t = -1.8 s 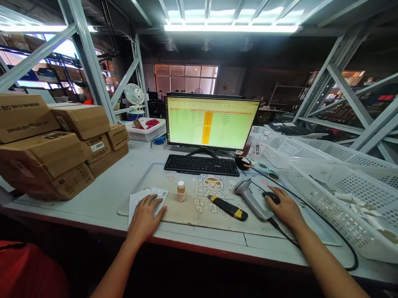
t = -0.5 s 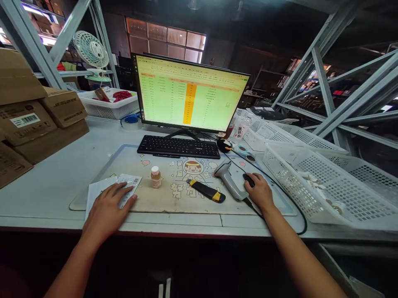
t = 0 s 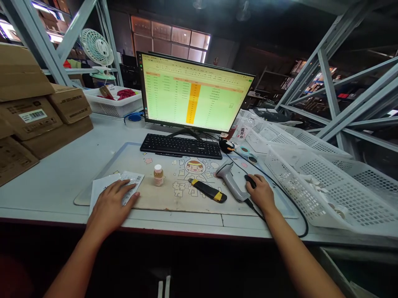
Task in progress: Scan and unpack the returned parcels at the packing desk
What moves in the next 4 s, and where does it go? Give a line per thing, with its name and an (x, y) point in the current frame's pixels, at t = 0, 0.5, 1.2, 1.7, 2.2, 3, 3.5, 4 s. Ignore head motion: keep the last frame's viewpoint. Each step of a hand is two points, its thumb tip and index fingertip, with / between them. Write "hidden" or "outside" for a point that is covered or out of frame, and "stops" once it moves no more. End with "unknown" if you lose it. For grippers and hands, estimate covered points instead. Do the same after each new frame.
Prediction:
left hand: (137, 192)/(135, 184) (137, 191)/(136, 184) (196, 197)/(199, 198) (207, 155)/(208, 156) (198, 154)/(200, 155) (199, 158)/(200, 159) (205, 160)/(205, 153) (217, 160)/(213, 151)

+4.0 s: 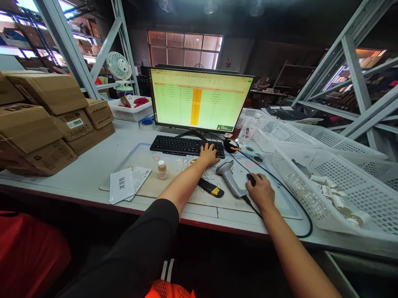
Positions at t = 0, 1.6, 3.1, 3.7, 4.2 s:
white plastic mailer with label: (127, 184) (131, 188) (379, 111) hidden hidden
small bottle with white cap: (162, 170) (162, 170) (162, 170) (173, 183) hidden
left hand: (219, 159)/(216, 151) (124, 208)/(135, 195) (160, 170)/(152, 153) (170, 186)/(175, 179) (172, 182)/(173, 176)
right hand: (250, 180)/(249, 174) (246, 178)/(250, 173) (329, 121)/(292, 134) (174, 190)/(178, 185) (299, 166)/(291, 172)

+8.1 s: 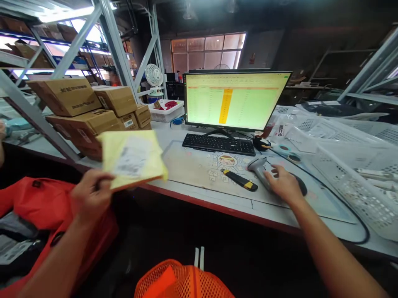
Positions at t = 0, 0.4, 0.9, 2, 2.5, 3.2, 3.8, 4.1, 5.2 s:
gray barcode scanner: (261, 172) (261, 165) (242, 172) (266, 170) stops
black and yellow utility knife: (240, 180) (240, 180) (240, 180) (240, 180) (242, 181) (191, 157) (245, 172) (245, 175) (247, 183)
yellow mailer: (132, 157) (198, 165) (200, 165) (188, 170) (181, 170) (198, 175) (197, 174) (200, 176) (187, 225)
left hand: (120, 173)/(125, 175) (187, 157)/(192, 156) (190, 157)/(192, 153) (174, 166)/(172, 176) (169, 159)/(168, 165) (186, 193)/(193, 194) (197, 179)/(198, 176) (200, 172)/(198, 173) (173, 256)/(175, 224)
right hand: (266, 171)/(273, 166) (259, 170)/(265, 170) (245, 183)/(242, 178) (241, 154)/(240, 150) (229, 169)/(228, 161) (196, 155)/(190, 155) (248, 177)/(244, 170) (218, 164)/(217, 153) (190, 229)/(195, 239)

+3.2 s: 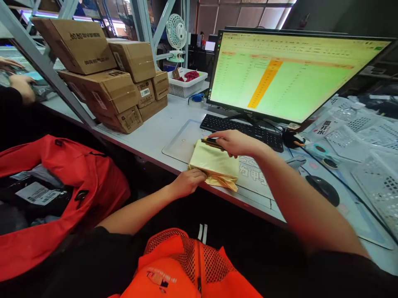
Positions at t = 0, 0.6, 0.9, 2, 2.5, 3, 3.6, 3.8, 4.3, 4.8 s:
gray barcode scanner: (295, 166) (295, 166) (295, 166) (295, 166) (295, 166) (295, 166) (298, 170) (299, 172) (287, 161) (290, 170)
black and yellow utility knife: (216, 144) (271, 170) (270, 172) (268, 181) stops
yellow mailer: (215, 163) (216, 162) (220, 165) (199, 212) hidden hidden hidden hidden hidden hidden
white product box: hidden hidden hidden (197, 248) (190, 208) (212, 156) (226, 150) stops
left hand: (200, 179)/(207, 181) (216, 169)/(218, 166) (219, 161)/(216, 162) (184, 236)/(185, 204) (168, 201)/(173, 187) (198, 157)/(193, 147) (220, 162)/(210, 147) (220, 163)/(210, 147) (217, 161)/(208, 144) (218, 163)/(208, 143)
right hand: (219, 142)/(211, 140) (272, 175)/(268, 166) (241, 155)/(242, 143) (204, 217)/(207, 226) unknown

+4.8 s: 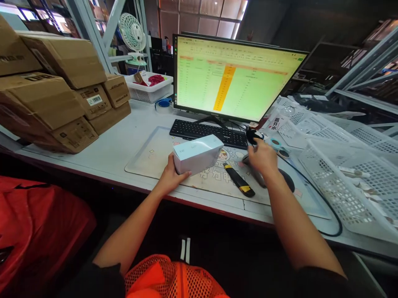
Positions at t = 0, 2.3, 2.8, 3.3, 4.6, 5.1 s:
gray barcode scanner: (254, 167) (254, 167) (244, 168) (242, 171) (229, 153) (254, 169)
right hand: (247, 148)/(251, 142) (253, 175)/(263, 165) (244, 178)/(250, 164) (244, 164)/(252, 155) (232, 148)/(241, 162) (248, 166)/(248, 166)

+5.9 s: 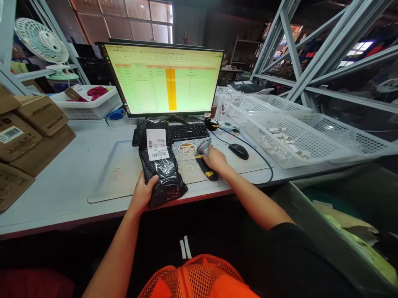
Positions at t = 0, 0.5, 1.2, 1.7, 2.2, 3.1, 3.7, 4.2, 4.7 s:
gray barcode scanner: (206, 151) (216, 156) stops
black plastic parcel with label: (160, 161) (94, 158) (122, 158) (125, 159) (125, 158) (126, 159) (128, 160) (129, 162) (129, 163)
left hand: (158, 173)/(155, 169) (98, 171)/(96, 170) (119, 168)/(118, 166) (121, 169)/(120, 167) (121, 170)/(120, 169) (126, 170)/(124, 167) stops
right hand: (202, 155)/(210, 148) (256, 156)/(257, 152) (253, 159)/(255, 156) (232, 151)/(233, 143) (210, 135)/(211, 126) (194, 151)/(194, 147) (236, 150)/(237, 142) stops

